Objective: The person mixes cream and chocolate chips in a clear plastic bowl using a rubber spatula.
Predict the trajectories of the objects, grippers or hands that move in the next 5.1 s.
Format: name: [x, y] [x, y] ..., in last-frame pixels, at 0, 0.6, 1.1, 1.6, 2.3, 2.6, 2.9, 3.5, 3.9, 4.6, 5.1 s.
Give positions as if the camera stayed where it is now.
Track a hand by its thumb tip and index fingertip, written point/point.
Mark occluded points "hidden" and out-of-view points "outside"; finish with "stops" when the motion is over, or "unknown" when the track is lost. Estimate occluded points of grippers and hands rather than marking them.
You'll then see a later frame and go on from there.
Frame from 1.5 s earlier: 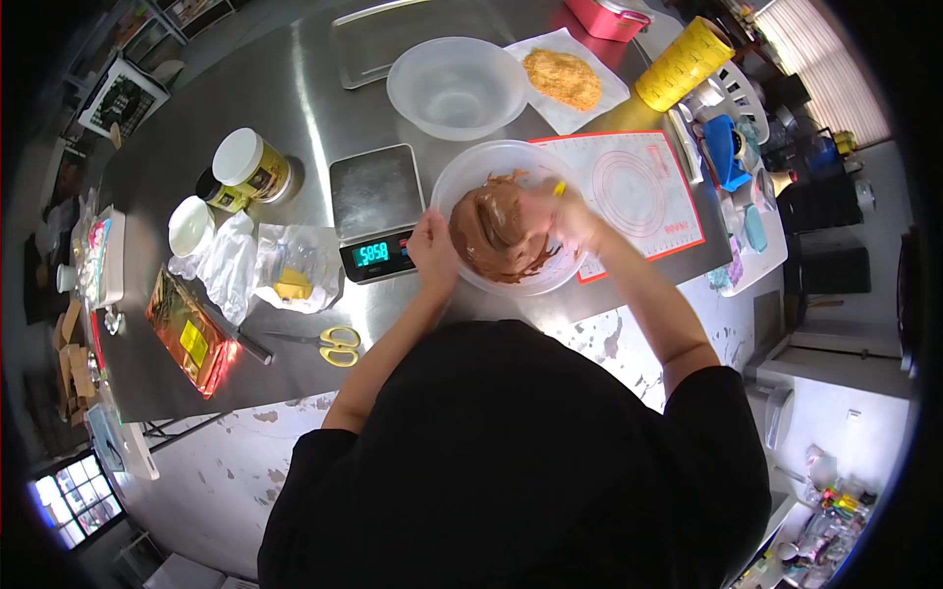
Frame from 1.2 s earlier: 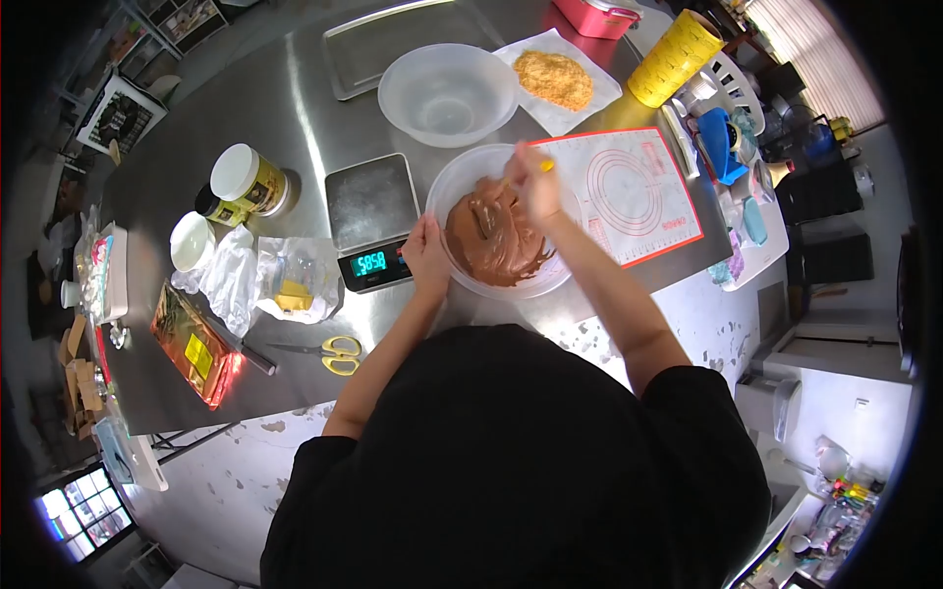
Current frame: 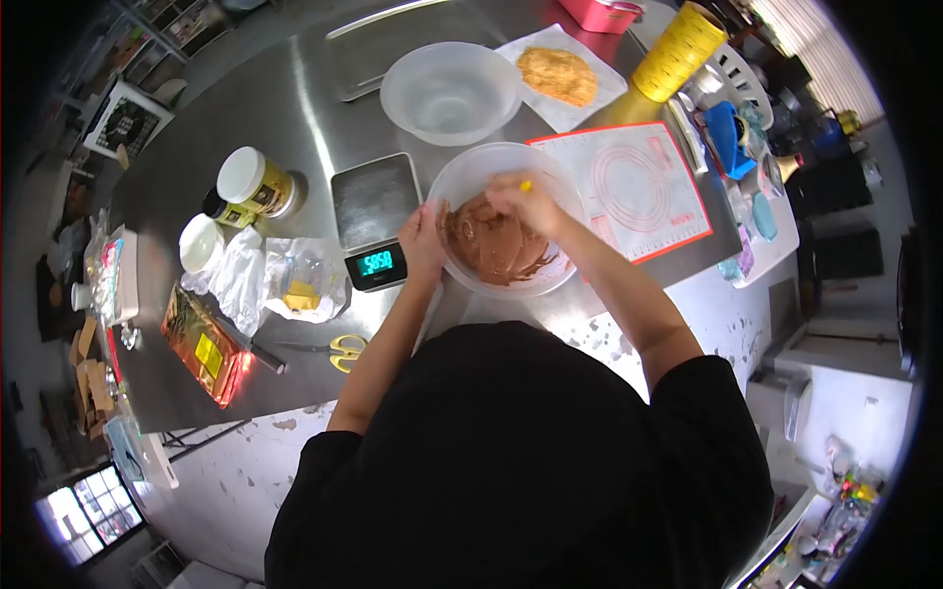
yellow rubber spatula: [504, 199] [529, 254] [499, 256] [487, 254] [492, 260] stops
left hand: [430, 205]/[443, 203] [404, 260]/[399, 245] [319, 359]/[309, 353] [311, 343]/[285, 332] [327, 317]/[261, 311] [323, 310]/[261, 313] [318, 302]/[257, 312] [330, 306]/[289, 313] [417, 274]/[417, 263] [426, 254]/[441, 253] [421, 183]/[417, 186]
right hand: [492, 189]/[509, 206] [505, 285]/[517, 283] [453, 304]/[462, 294] [435, 323]/[438, 312] [427, 350]/[430, 347] [420, 355]/[425, 350] [432, 350]/[437, 345] [519, 296]/[518, 297] [556, 278]/[573, 287] [612, 219]/[588, 239] [600, 220]/[588, 226]

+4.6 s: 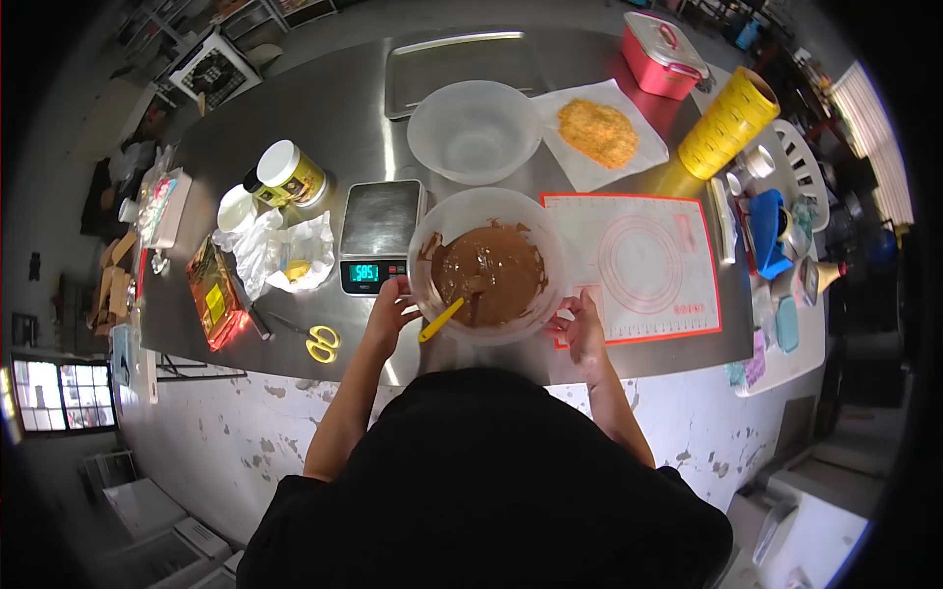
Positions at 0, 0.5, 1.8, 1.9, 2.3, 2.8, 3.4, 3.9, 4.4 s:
clear plastic bowl of chocolate mixture: [488, 267] [492, 258] [480, 235] [480, 233] [470, 232] [466, 230] [414, 208] [408, 195] [429, 135]
empty clear plastic bowl: [474, 133] [474, 133] [389, 126] [387, 126] [387, 126] [387, 126] [387, 126] [351, 129] [336, 116]
digital kitchen scale: [380, 237] [380, 237] [380, 237] [383, 238] [381, 238] [358, 243] [334, 253] stops
left hand: [391, 278]/[410, 280] [406, 213]/[409, 215] [371, 186]/[364, 177] [384, 196]/[375, 176] [415, 204]/[404, 181] [385, 210]/[375, 187] [357, 217]/[344, 196] [348, 167]/[358, 173] [344, 154]/[356, 157]
right hand: [587, 290]/[558, 305] [577, 288]/[563, 291] [542, 288]/[533, 281] [542, 288]/[533, 284] [482, 314]/[481, 314] [471, 302]/[467, 306] [442, 271]/[439, 279] [456, 246]/[450, 249] [480, 171]/[473, 177]

